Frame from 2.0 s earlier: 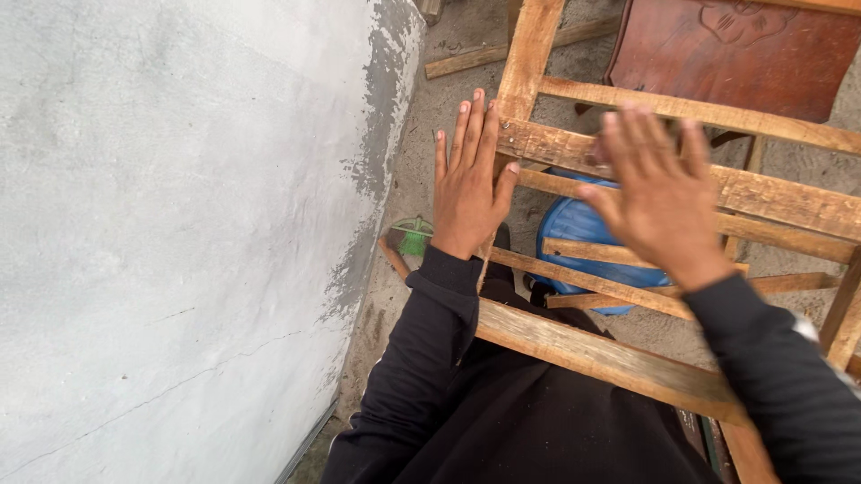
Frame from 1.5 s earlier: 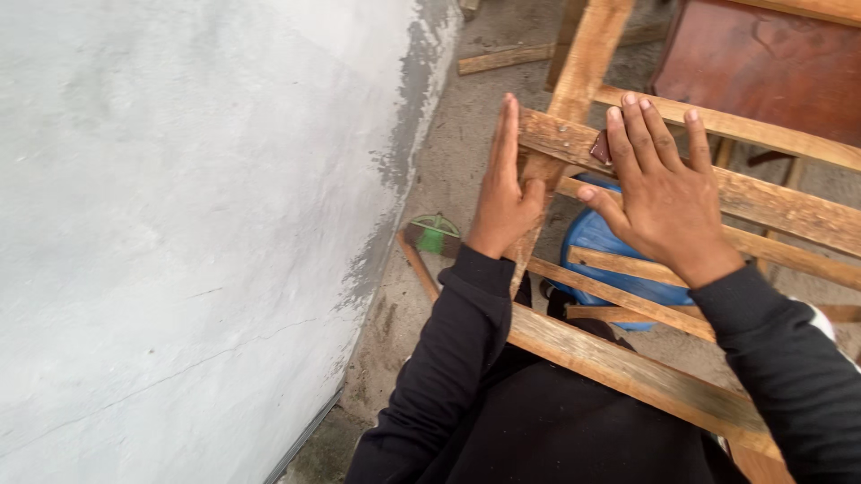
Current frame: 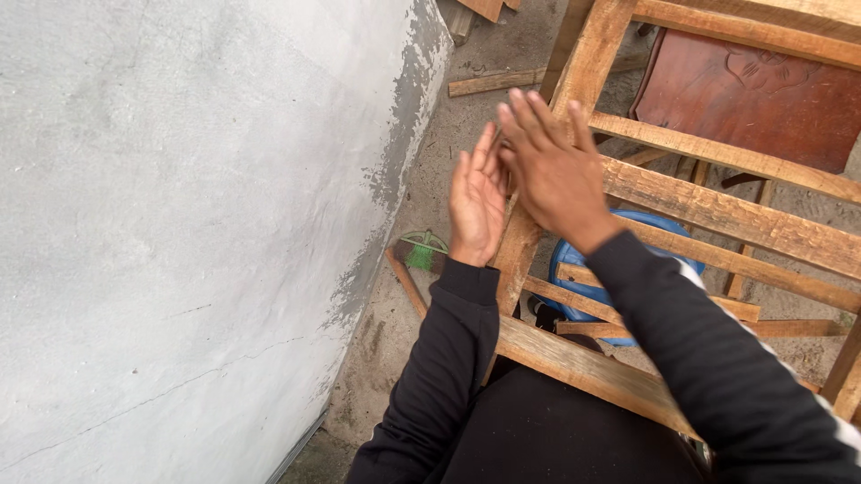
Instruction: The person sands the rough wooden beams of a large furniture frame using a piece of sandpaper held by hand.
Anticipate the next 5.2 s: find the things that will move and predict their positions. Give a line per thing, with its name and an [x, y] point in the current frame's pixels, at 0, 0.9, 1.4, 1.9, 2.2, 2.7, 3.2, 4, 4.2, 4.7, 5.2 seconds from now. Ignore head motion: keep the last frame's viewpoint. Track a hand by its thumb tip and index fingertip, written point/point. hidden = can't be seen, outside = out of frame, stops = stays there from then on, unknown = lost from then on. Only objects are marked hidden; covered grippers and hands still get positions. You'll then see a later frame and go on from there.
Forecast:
small reddish-brown sandpaper piece: [506, 148] [584, 166] [654, 180] [679, 191] [796, 220] outside outside outside hidden hidden hidden
left hand: [459, 150]/[490, 122] [565, 170]/[551, 118] [625, 169]/[629, 124] [632, 173]/[637, 127] [707, 206]/[710, 148] [846, 237]/[839, 185] [854, 228]/[828, 192] [842, 247]/[849, 203] outside outside outside
right hand: [509, 155]/[508, 109] [592, 171]/[614, 120] [655, 194]/[665, 156] [674, 202]/[706, 166] outside outside outside outside outside outside outside

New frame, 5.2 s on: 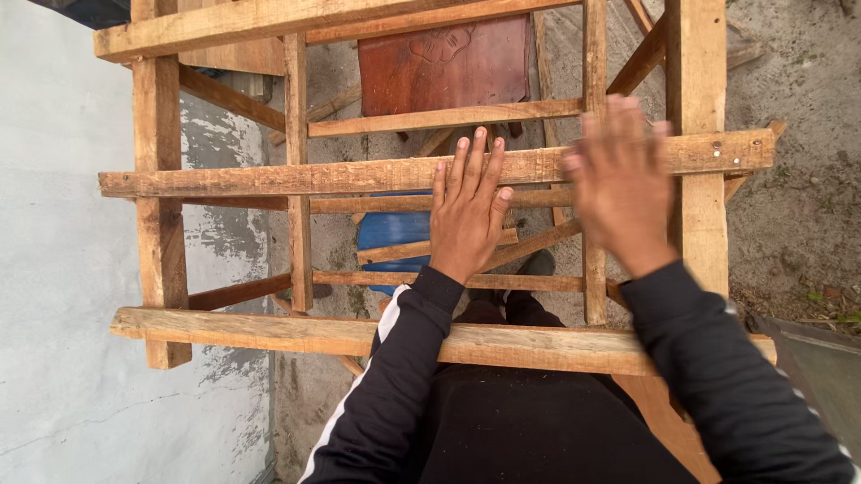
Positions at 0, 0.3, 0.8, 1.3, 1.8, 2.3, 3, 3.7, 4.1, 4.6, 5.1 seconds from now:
small reddish-brown sandpaper piece: hidden hidden [667, 133] [694, 121] [701, 121] [670, 111] [726, 108] [756, 30] [770, 65] hidden hidden
left hand: [508, 191]/[500, 144] [507, 190]/[498, 141] [607, 185]/[594, 130] [640, 163]/[623, 114] [643, 166]/[627, 113] [649, 163]/[629, 112] [775, 128]/[680, 123] [760, 66]/[677, 103] [766, 72]/[683, 99] [762, 83]/[680, 109] [738, 89]/[676, 103]
right hand: [570, 158]/[590, 107] [570, 154]/[595, 110] [671, 143]/[679, 100] [713, 119]/[706, 93] [710, 129]/[699, 92] [682, 125]/[662, 93] [692, 98]/[653, 95] [755, 24]/[733, 31] [780, 65]/[724, 74] [749, 72]/[682, 71] [714, 40]/[650, 37]

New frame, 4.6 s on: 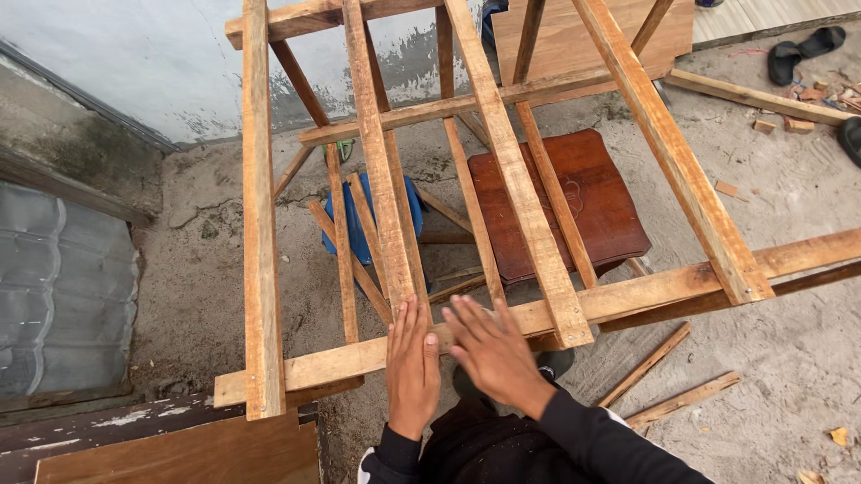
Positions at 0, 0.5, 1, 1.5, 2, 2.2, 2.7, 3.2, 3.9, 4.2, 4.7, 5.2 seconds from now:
left hand: [429, 334]/[419, 302] [433, 331]/[423, 300] [431, 331]/[430, 299] [396, 329]/[393, 296] [397, 332]/[398, 295] [397, 335]/[398, 297] [493, 328]/[486, 293] [522, 285]/[510, 267] [511, 285]/[504, 282] [509, 287]/[503, 287] [509, 287]/[505, 288] [514, 283]/[511, 287]
right hand: [454, 345]/[452, 305] [478, 323]/[481, 288] [465, 319]/[471, 289] [436, 329]/[438, 299] [448, 331]/[445, 300] [473, 315]/[475, 290] [533, 285]/[536, 244] [545, 290]/[526, 252] [565, 304]/[528, 278] [561, 321]/[524, 295] [550, 289]/[517, 263] [540, 256]/[537, 215]

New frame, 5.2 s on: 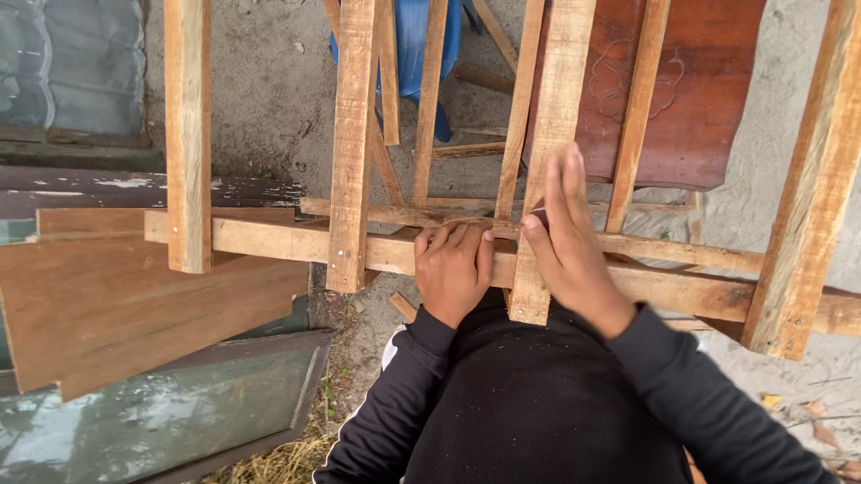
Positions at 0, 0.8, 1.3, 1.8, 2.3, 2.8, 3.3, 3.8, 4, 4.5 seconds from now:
small reddish-brown sandpaper piece: [537, 215] [565, 219] [562, 222] [531, 249] [507, 242] [527, 222] [528, 210] [503, 295] [520, 258] [521, 258]
left hand: [486, 233]/[485, 231] [479, 239]/[479, 233] [480, 235]/[478, 228] [481, 234]/[479, 229] [459, 237]/[465, 227] [450, 228]/[453, 222] [450, 229]/[453, 222] [433, 220]/[437, 212] [434, 222]/[439, 216] [449, 222]/[449, 217]
right hand: [531, 215]/[557, 156] [539, 222]/[573, 215] [558, 217]/[586, 207] [548, 270]/[543, 226] [520, 266]/[507, 216] [523, 238]/[545, 217] [525, 211]/[546, 211] [500, 296]/[477, 255] [516, 241]/[501, 194] [502, 282]/[493, 228]

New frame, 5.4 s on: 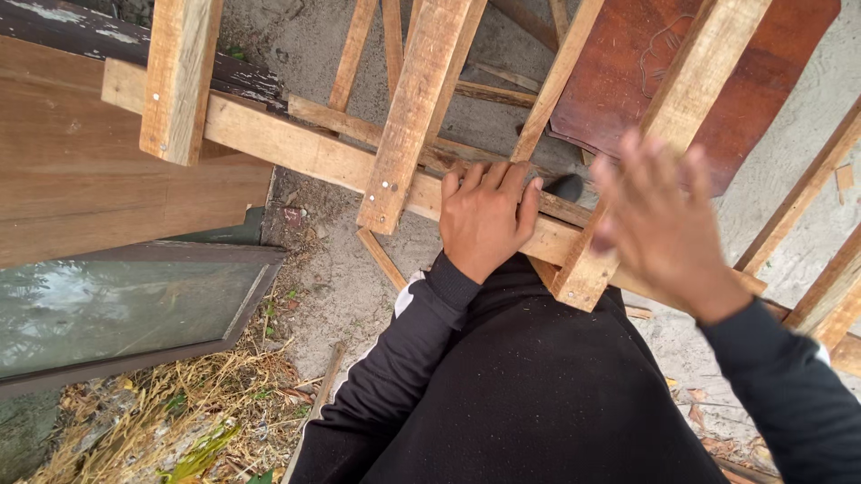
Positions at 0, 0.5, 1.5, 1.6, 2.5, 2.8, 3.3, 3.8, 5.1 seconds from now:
small reddish-brown sandpaper piece: [601, 242] [605, 237] [602, 251] [603, 249] [625, 201] [622, 209] [612, 150] [603, 185] hidden
left hand: [536, 181]/[525, 167] [534, 194]/[531, 179] [519, 183]/[514, 175] [520, 182]/[513, 173] [519, 179]/[511, 168] [518, 181]/[510, 172] [516, 176]/[508, 168] [512, 172]/[504, 161] [531, 182]/[525, 177]
right hand: [597, 219]/[599, 162] [606, 219]/[608, 160] [596, 280]/[591, 235] [605, 280]/[595, 238] [625, 198]/[606, 180] [620, 241]/[599, 188] [609, 172]/[612, 145] [608, 203]/[601, 189] [620, 195]/[606, 179]

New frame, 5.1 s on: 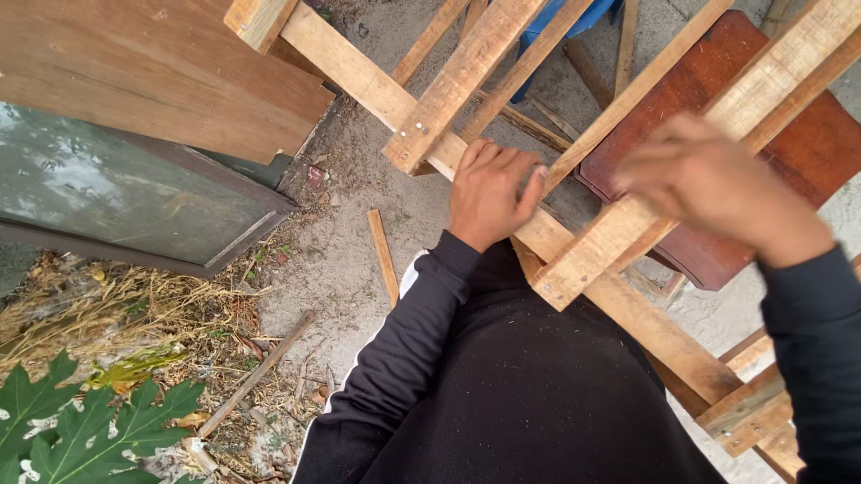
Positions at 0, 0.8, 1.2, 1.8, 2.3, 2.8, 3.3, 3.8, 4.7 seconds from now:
small reddish-brown sandpaper piece: hidden [633, 175] [669, 140] hidden hidden [640, 158] [637, 165] [634, 172] [660, 229]
left hand: [541, 170]/[538, 166] [538, 164]/[532, 157] [546, 162]/[534, 155] [548, 159]/[538, 152] [547, 159]/[538, 152] [547, 162]/[540, 150] [546, 160]/[537, 149] [544, 169]/[542, 156] [626, 239]/[636, 192]
right hand: [615, 203]/[607, 190] [627, 190]/[625, 173] [665, 158]/[656, 143] [641, 185]/[639, 174] [660, 155]/[658, 140] [627, 165]/[623, 156] [575, 227]/[576, 216] [626, 197]/[633, 177] [652, 236]/[668, 246]

